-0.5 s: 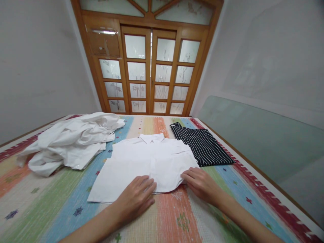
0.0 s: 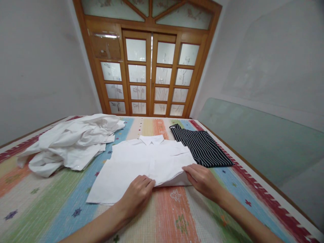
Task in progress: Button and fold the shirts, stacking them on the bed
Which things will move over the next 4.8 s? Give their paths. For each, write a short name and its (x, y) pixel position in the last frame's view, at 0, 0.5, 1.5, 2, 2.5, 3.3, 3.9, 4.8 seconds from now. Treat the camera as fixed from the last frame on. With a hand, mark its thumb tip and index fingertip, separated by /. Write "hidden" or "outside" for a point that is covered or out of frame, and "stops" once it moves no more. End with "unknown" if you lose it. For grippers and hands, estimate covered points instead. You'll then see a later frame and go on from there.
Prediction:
white collared shirt: (148, 165) (151, 165) (155, 164) (152, 164) stops
left hand: (149, 188)/(155, 188) (148, 160)/(150, 162) (153, 141)/(152, 141) (138, 149)/(139, 138) (120, 152)/(122, 150) (119, 141)/(115, 143) (115, 143)/(115, 143) (144, 146)/(144, 145)
right hand: (189, 172)/(183, 171) (193, 159)/(191, 160) (182, 137)/(181, 137) (183, 139)/(183, 140) (173, 143)/(173, 143) (174, 145)/(176, 142) (184, 139)/(183, 136) (157, 145)/(157, 144)

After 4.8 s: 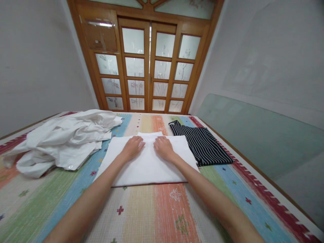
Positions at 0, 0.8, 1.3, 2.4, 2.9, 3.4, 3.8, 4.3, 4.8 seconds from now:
left hand: (143, 143)/(142, 142) (136, 153)/(134, 145) (134, 172)/(135, 157) (135, 173)/(135, 157) (134, 172)/(136, 157) (134, 171)/(135, 158) (134, 170)/(136, 157) (135, 172)/(137, 161) (152, 183)/(158, 171)
right hand: (156, 143)/(156, 141) (165, 151)/(168, 144) (167, 174)/(163, 159) (143, 143)/(147, 136) (144, 138)/(148, 134) (147, 141)/(150, 135) (151, 141)/(153, 138) (149, 140)/(152, 137) (153, 135)/(155, 133)

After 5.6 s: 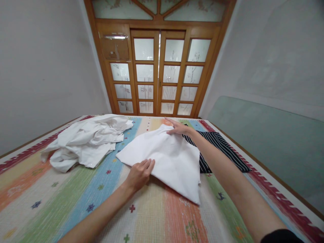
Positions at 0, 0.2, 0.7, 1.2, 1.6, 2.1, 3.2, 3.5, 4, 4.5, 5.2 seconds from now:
white collared shirt: (163, 157) (163, 160) (151, 150) (151, 150) (159, 163) (156, 167) (157, 167) (158, 168) (158, 168) (158, 169) (157, 172)
left hand: (146, 169)/(155, 163) (133, 163)/(146, 155) (124, 139)/(128, 135) (126, 132)/(127, 128) (127, 135)/(125, 128) (139, 148)/(134, 147) (138, 176)/(135, 157) (139, 179)/(141, 177) (143, 191)/(142, 186) (139, 193)/(137, 198) (138, 198)/(142, 200)
right hand: (166, 133)/(163, 120) (169, 131)/(165, 127) (175, 128)/(172, 121) (179, 124)/(180, 123) (190, 126)/(188, 127) (172, 147)/(177, 148) (172, 185)/(169, 184) (176, 184)/(172, 185) (176, 193)/(177, 196) (178, 204)/(179, 205) (170, 201)/(173, 205)

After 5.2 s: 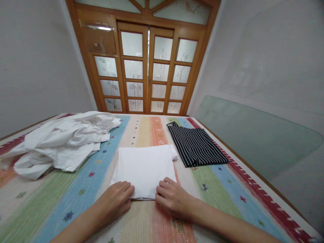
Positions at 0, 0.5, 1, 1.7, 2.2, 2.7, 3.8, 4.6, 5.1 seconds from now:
white collared shirt: (145, 170) (146, 172) (146, 172) (143, 173) (143, 171) (143, 171) (138, 165) (139, 160) (140, 163)
left hand: (125, 198)/(129, 200) (141, 163)/(139, 162) (142, 176)/(141, 158) (121, 147)/(121, 146) (128, 150)/(125, 151) (131, 149)/(132, 147) (131, 146)/(125, 150) (125, 155)/(121, 154) (128, 163)/(127, 149)
right hand: (157, 198)/(161, 201) (154, 159)/(154, 155) (156, 161)/(163, 149) (146, 176)/(146, 160) (138, 206)/(129, 183) (139, 205)/(128, 194) (143, 195)/(143, 199) (152, 151)/(155, 153) (151, 160)/(148, 155)

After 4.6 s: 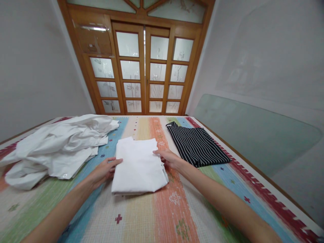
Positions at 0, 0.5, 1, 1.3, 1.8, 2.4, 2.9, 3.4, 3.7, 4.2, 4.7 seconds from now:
white collared shirt: (139, 165) (140, 167) (158, 156) (187, 142) (196, 141) (196, 142) stops
left hand: (124, 159)/(119, 158) (127, 168)/(127, 153) (148, 159)/(144, 142) (178, 146)/(171, 130) (186, 145)/(180, 133) (187, 146)/(179, 135) (195, 156)/(194, 147) (199, 167)/(197, 157) (188, 174)/(189, 167) (105, 133)/(104, 129) (88, 135)/(84, 128)
right hand: (152, 153)/(156, 155) (151, 163)/(148, 158) (170, 150)/(168, 144) (195, 138)/(195, 133) (203, 138)/(205, 135) (204, 141)/(207, 140) (198, 139)/(197, 135) (193, 141)/(196, 136) (184, 142)/(186, 138) (147, 153)/(148, 146) (146, 154)/(147, 146)

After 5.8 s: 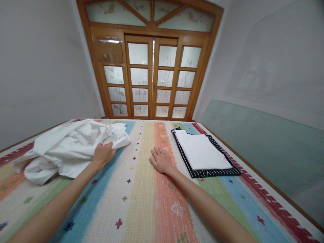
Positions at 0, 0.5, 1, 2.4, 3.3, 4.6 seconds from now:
crumpled white shirt: (81, 138) (104, 137) (112, 141) (157, 153) (157, 157) (155, 157)
left hand: (115, 149)/(112, 148) (156, 158)/(156, 161) (155, 162)/(152, 165) (139, 173)/(140, 167) (152, 180)/(151, 167) (140, 164)/(144, 166)
right hand: (149, 158)/(151, 151) (156, 147)/(150, 150) unknown

